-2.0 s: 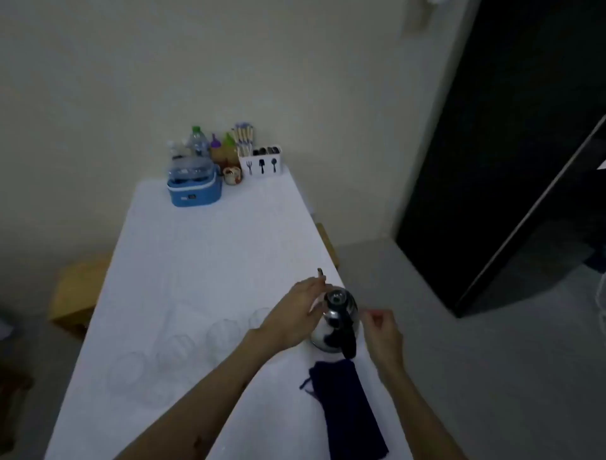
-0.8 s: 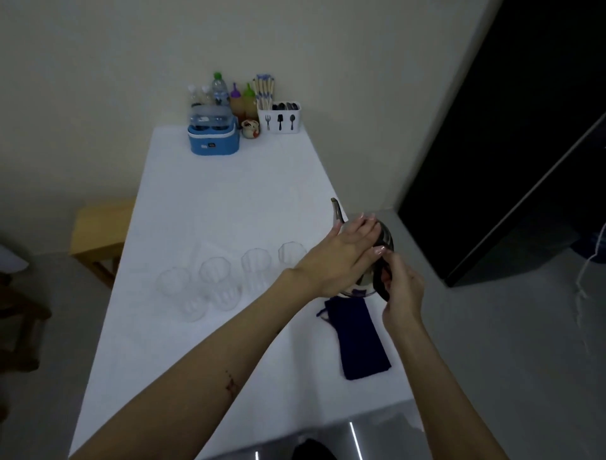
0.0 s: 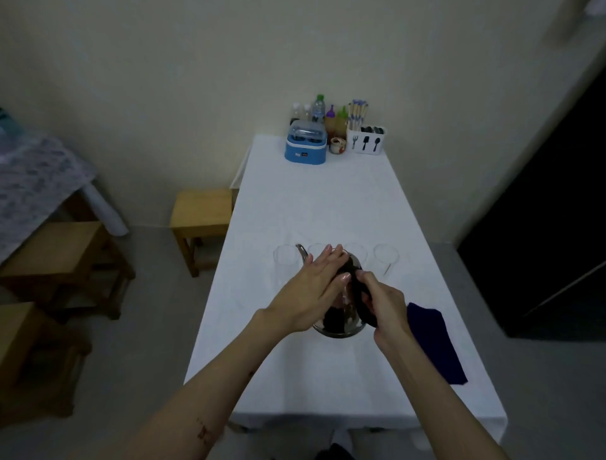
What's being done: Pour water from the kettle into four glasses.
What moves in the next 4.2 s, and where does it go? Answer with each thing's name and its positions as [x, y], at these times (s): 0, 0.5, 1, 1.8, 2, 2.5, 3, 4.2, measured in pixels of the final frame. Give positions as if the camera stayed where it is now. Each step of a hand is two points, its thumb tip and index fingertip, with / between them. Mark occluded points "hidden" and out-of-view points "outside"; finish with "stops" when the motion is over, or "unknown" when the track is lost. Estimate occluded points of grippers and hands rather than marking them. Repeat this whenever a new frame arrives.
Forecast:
stainless steel kettle with black handle: [340, 299] [337, 295] [340, 291] [337, 289] [336, 289] [334, 290] [334, 289] [327, 289]
left hand: [345, 276]/[347, 253] [333, 270]/[333, 250] [332, 263]/[330, 244] [330, 264]/[323, 242] [328, 263]/[321, 242] [328, 263]/[320, 241] [328, 264]/[321, 241] [335, 268]/[330, 243]
right hand: [354, 273]/[351, 282] [340, 259]/[342, 281] [339, 252]/[342, 273] [335, 251]/[338, 271] [333, 250]/[336, 270] [333, 252]/[336, 271] [333, 252]/[335, 271] [342, 263]/[343, 279]

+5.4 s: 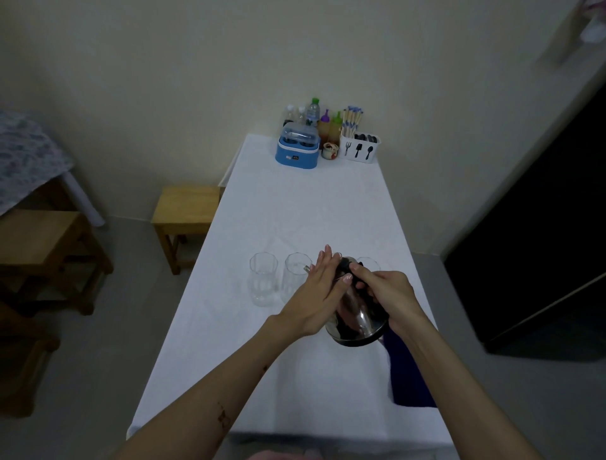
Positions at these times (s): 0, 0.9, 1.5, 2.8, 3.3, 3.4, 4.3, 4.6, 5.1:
stainless steel kettle with black handle: [356, 305] [359, 299] [357, 299] [351, 301] [350, 307] [350, 307] [389, 299] [395, 304] [403, 295]
left hand: [348, 277]/[338, 253] [350, 271]/[336, 248] [348, 271]/[334, 248] [343, 273]/[332, 249] [345, 278]/[335, 253] [346, 278]/[336, 253] [391, 274]/[380, 249] stops
right hand: [350, 263]/[354, 285] [352, 257]/[355, 279] [349, 255]/[351, 278] [346, 259]/[349, 282] [348, 264]/[349, 286] [350, 266]/[350, 288] [398, 266]/[394, 283] [394, 263]/[396, 286] [393, 256]/[398, 278]

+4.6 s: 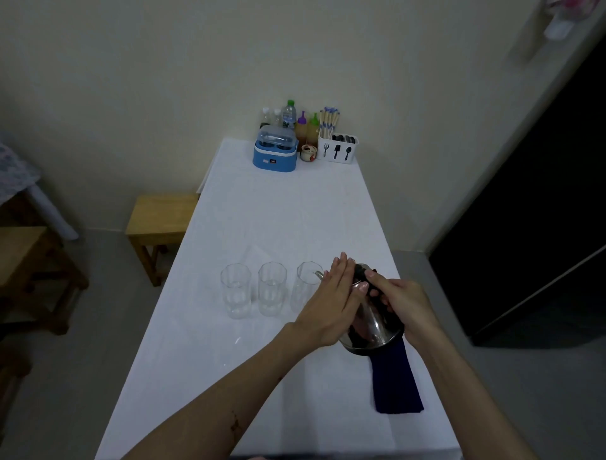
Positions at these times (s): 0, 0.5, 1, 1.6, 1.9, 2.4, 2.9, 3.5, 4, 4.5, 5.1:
stainless steel kettle with black handle: [368, 313] [376, 303] [375, 303] [373, 303] [372, 303] [371, 302] [370, 304] [368, 306] [364, 312] [385, 304] [409, 310]
left hand: [363, 285]/[350, 260] [359, 282]/[348, 256] [359, 279]/[347, 253] [357, 279]/[344, 253] [355, 279]/[344, 253] [354, 277]/[342, 252] [353, 277]/[341, 254] [352, 279]/[342, 255] [359, 286]/[351, 259] [389, 285]/[383, 255] [403, 284]/[386, 261]
right hand: [366, 270]/[369, 294] [364, 263]/[370, 286] [363, 262]/[368, 284] [361, 261]/[367, 284] [360, 261]/[365, 284] [359, 261]/[364, 283] [357, 262]/[362, 283] [357, 264]/[360, 285] [368, 267]/[364, 293] [401, 274]/[393, 287] [403, 269]/[406, 291]

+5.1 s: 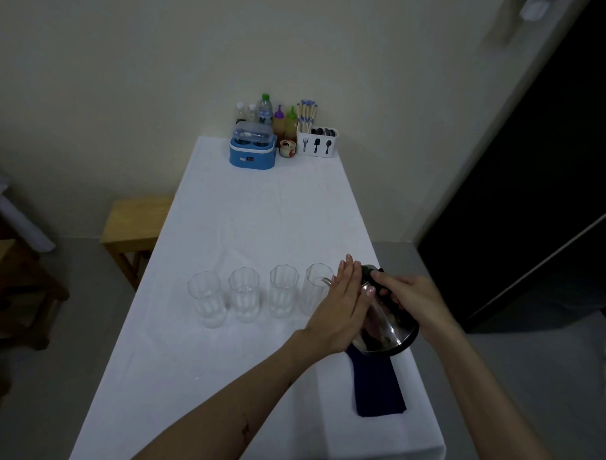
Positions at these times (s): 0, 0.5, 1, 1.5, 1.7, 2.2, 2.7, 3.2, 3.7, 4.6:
stainless steel kettle with black handle: [381, 314] [388, 303] [389, 297] [389, 296] [388, 297] [387, 295] [385, 293] [384, 294] stops
left hand: [371, 287]/[356, 262] [370, 279]/[357, 253] [369, 274]/[356, 247] [366, 272]/[354, 247] [365, 273]/[352, 247] [362, 271]/[350, 246] [360, 269]/[349, 245] [359, 270]/[347, 246] [355, 271]/[344, 246] [355, 274]/[346, 249]
right hand: [373, 271]/[378, 294] [373, 260]/[381, 283] [372, 253]/[381, 275] [367, 251]/[377, 272] [367, 250]/[377, 272] [365, 250]/[376, 271] [363, 248]/[376, 269] [361, 249]/[373, 271] [358, 250]/[372, 272] [358, 253]/[370, 275]

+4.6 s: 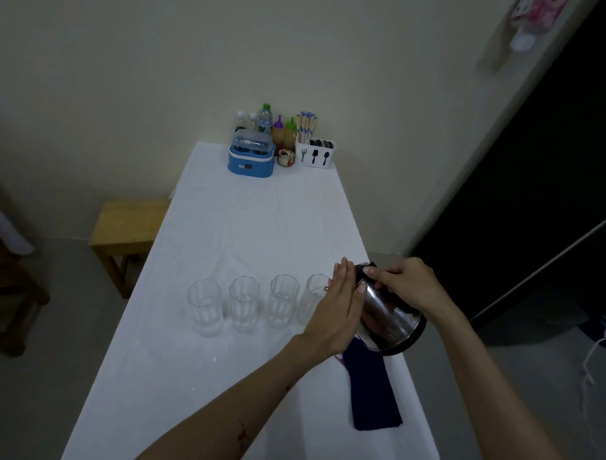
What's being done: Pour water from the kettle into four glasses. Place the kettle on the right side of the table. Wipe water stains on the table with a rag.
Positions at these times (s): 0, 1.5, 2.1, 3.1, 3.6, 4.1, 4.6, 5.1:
stainless steel kettle with black handle: [384, 310] [371, 301] [365, 300] [371, 292] stops
dark purple rag: [371, 384] [371, 384] [371, 384] [350, 397] [324, 407] [293, 404] [322, 373] [261, 378]
left hand: [360, 287]/[351, 262] [395, 293]/[396, 274] [389, 293]/[386, 274] [249, 435]/[243, 404] [243, 437]/[234, 403] [242, 438]/[231, 405] [196, 421]/[180, 393] [139, 415]/[117, 397]
right hand: [364, 266]/[375, 288] [403, 299]/[397, 301] [397, 302]/[389, 300] [343, 394]/[348, 368] [312, 400]/[308, 378] [279, 403]/[273, 379] [313, 359]/[320, 345] [250, 364]/[247, 346]

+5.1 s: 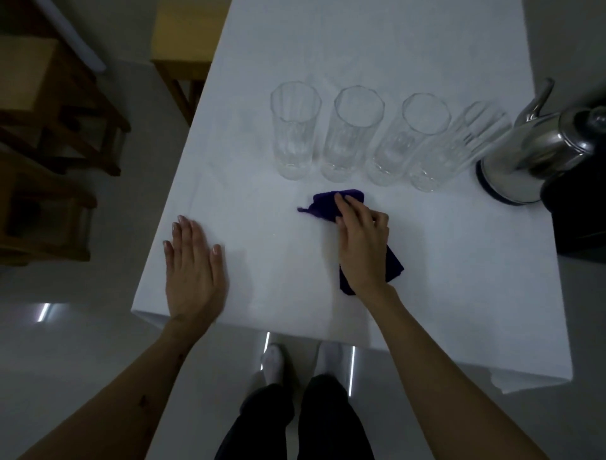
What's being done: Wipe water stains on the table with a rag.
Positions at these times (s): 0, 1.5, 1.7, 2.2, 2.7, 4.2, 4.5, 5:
dark purple rag: [358, 240] [365, 246] [319, 232] [280, 231] [299, 234] [377, 278] [348, 237] [276, 226]
left hand: [215, 247]/[190, 224] [209, 247]/[190, 223] [209, 247]/[189, 222] [205, 247]/[188, 222] stops
right hand: [342, 221]/[340, 198] [353, 225]/[356, 206] [303, 218]/[304, 195] [261, 218]/[250, 192] [282, 224]/[267, 203] [373, 269]/[349, 245] [348, 221]/[358, 194] [268, 216]/[261, 188]

